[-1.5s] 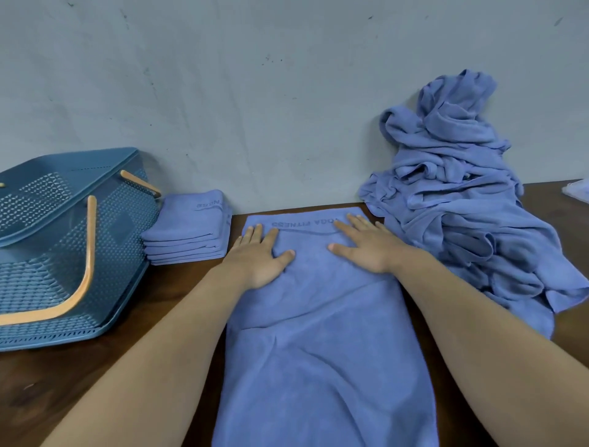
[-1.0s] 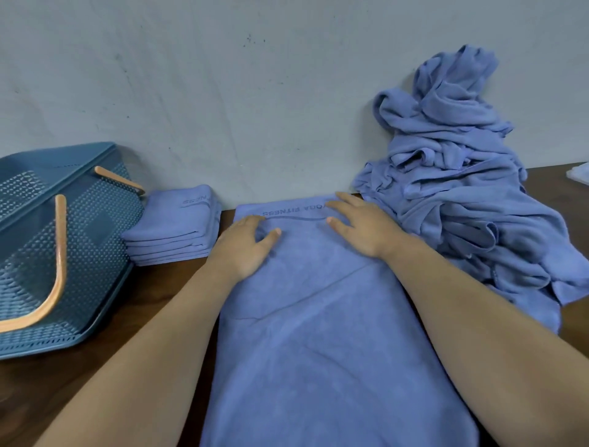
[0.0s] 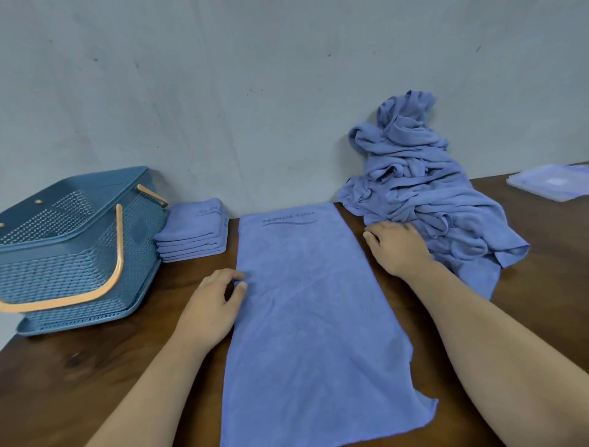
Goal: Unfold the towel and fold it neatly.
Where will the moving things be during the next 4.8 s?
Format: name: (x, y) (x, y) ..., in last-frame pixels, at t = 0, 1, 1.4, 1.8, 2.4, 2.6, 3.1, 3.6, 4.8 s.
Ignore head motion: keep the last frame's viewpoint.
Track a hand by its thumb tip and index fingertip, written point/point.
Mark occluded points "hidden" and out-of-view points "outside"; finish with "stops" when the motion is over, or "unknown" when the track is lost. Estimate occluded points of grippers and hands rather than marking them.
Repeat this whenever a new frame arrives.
blue Yoga Fitness towel: (308, 300) (308, 307) (311, 305) (306, 308) (311, 308) (309, 309) (314, 311) (312, 314) (308, 288)
left hand: (242, 284)/(246, 277) outside/(246, 445) (223, 414)/(223, 410) (215, 414)/(216, 411) (331, 301)/(336, 273) (336, 300)/(336, 265) (335, 332)/(343, 305) (250, 445)/(220, 441) (222, 232)/(220, 247)
right hand: (370, 233)/(369, 232) (426, 414)/(418, 403) (429, 376)/(423, 375) (422, 371)/(414, 366) (420, 388)/(421, 397) (421, 388)/(420, 395) (424, 382)/(409, 371) (418, 371)/(405, 364) (369, 208)/(367, 200)

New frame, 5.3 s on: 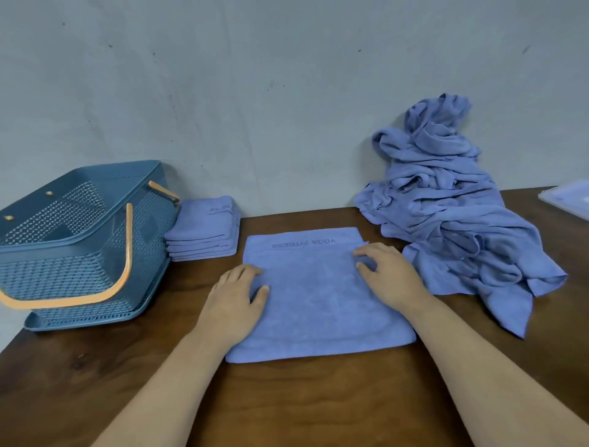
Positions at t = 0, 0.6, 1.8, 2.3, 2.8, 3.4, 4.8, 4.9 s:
blue Yoga Fitness towel: (313, 293) (312, 294) (317, 305) (330, 346) (329, 342) (329, 345) (325, 333) (327, 330)
left hand: (265, 286)/(261, 270) (261, 286)/(249, 267) (273, 298)/(254, 270) (290, 283)/(284, 261) (259, 279)/(251, 259) (256, 288)/(259, 287) (253, 266)/(258, 259) (257, 275)/(260, 263)
right hand: (360, 264)/(355, 255) (358, 267)/(352, 255) (355, 276)/(359, 252) (345, 286)/(336, 264) (363, 275)/(359, 252) (393, 273)/(387, 267) (380, 270)/(363, 261) (379, 270)/(362, 261)

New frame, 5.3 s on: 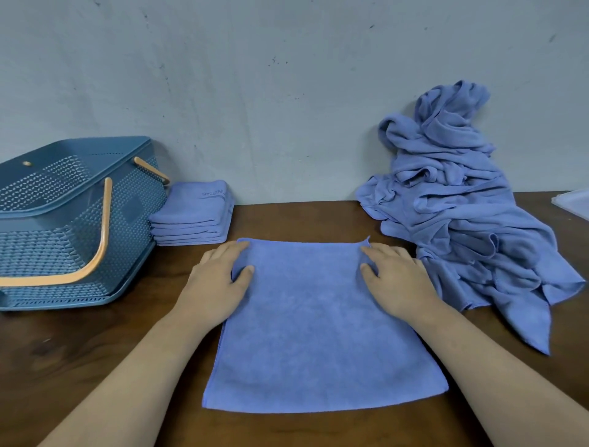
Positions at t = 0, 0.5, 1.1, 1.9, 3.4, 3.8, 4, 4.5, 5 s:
blue Yoga Fitness towel: (313, 321) (313, 321) (312, 322) (313, 320) (311, 316) (310, 305) stops
left hand: (248, 267)/(245, 244) (250, 267)/(244, 246) (242, 253)/(240, 255) (295, 319)/(290, 279) (296, 272)/(279, 243) (291, 265)/(281, 243) (309, 315)/(300, 280) (289, 363)/(269, 298) (334, 309)/(326, 273)
right hand: (367, 263)/(364, 247) (365, 264)/(366, 243) (352, 271)/(349, 247) (352, 272)/(350, 247) (351, 271)/(348, 244) (342, 261)/(338, 241) (318, 310)/(315, 278) (364, 362)/(363, 301) (339, 294)/(337, 261)

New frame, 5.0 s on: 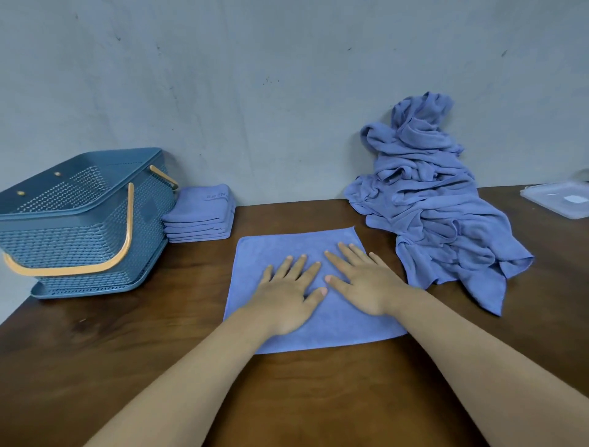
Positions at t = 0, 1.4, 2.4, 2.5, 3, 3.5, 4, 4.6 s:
blue Yoga Fitness towel: (306, 286) (305, 291) (306, 287) (306, 289) (309, 291) (307, 258) (301, 259) (302, 257)
left hand: (323, 288)/(317, 259) (304, 348)/(307, 319) (278, 345)/(275, 341) (245, 351)/(249, 344) (224, 353)/(234, 338) (229, 238)/(227, 228) (249, 250)/(244, 236) (243, 245)/(251, 238)
right hand: (328, 276)/(326, 249) (327, 337)/(314, 316) (363, 342)/(354, 334) (388, 345)/(376, 337) (401, 329)/(391, 320) (380, 230)/(373, 219) (357, 245)/(356, 243) (359, 241)/(354, 235)

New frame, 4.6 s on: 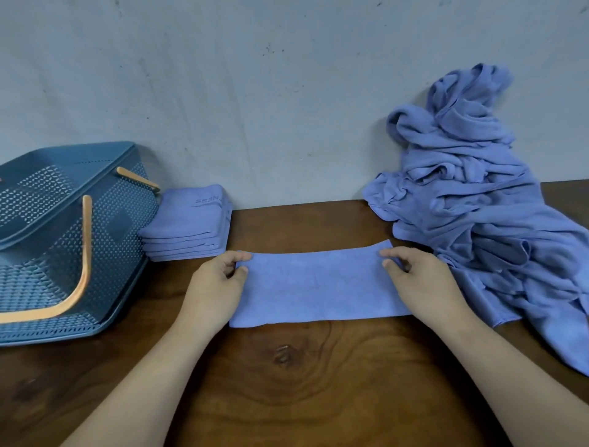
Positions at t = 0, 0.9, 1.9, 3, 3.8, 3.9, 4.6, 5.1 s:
blue Yoga Fitness towel: (318, 285) (319, 285) (319, 285) (319, 285) (329, 287) (331, 286) (335, 282) (329, 298)
left hand: (242, 267)/(252, 257) (284, 293)/(276, 254) (280, 326)/(271, 303) (233, 316)/(252, 304) (321, 306)/(326, 267) (316, 303)/(324, 269) (309, 296)/(324, 270) (284, 279)/(288, 257)
right hand: (389, 261)/(381, 252) (349, 293)/(358, 248) (352, 290)/(360, 247) (352, 288)/(360, 246) (376, 262)/(395, 263) (378, 252)/(380, 244) (404, 275)/(392, 247) (390, 266)/(367, 223)

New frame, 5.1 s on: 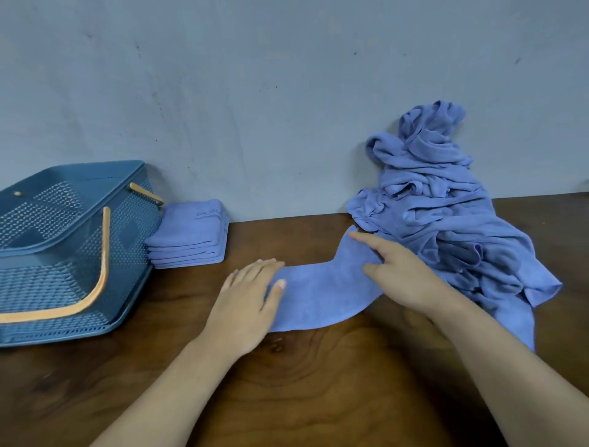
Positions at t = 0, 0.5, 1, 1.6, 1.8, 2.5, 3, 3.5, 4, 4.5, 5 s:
blue Yoga Fitness towel: (318, 293) (274, 299) (270, 295) (274, 296) (272, 297) (273, 296) (275, 290) (279, 286) (272, 287) (209, 259) (187, 215)
left hand: (279, 279)/(282, 261) (229, 298)/(234, 279) (231, 299)/(242, 278) (235, 284)/(243, 283) (244, 295)/(238, 277) (247, 281)/(237, 299) (251, 277)/(244, 281) (260, 262)/(266, 257) (233, 251)/(250, 261) (151, 242)/(171, 241) (162, 257)/(151, 244)
right hand: (369, 267)/(349, 231) (275, 283)/(265, 257) (251, 300)/(243, 278) (276, 288)/(268, 275) (259, 309)/(258, 275) (252, 314)/(254, 274) (294, 279)/(290, 246) (294, 267)/(312, 227) (288, 262)/(282, 254) (230, 224)/(227, 211) (195, 212)/(203, 207)

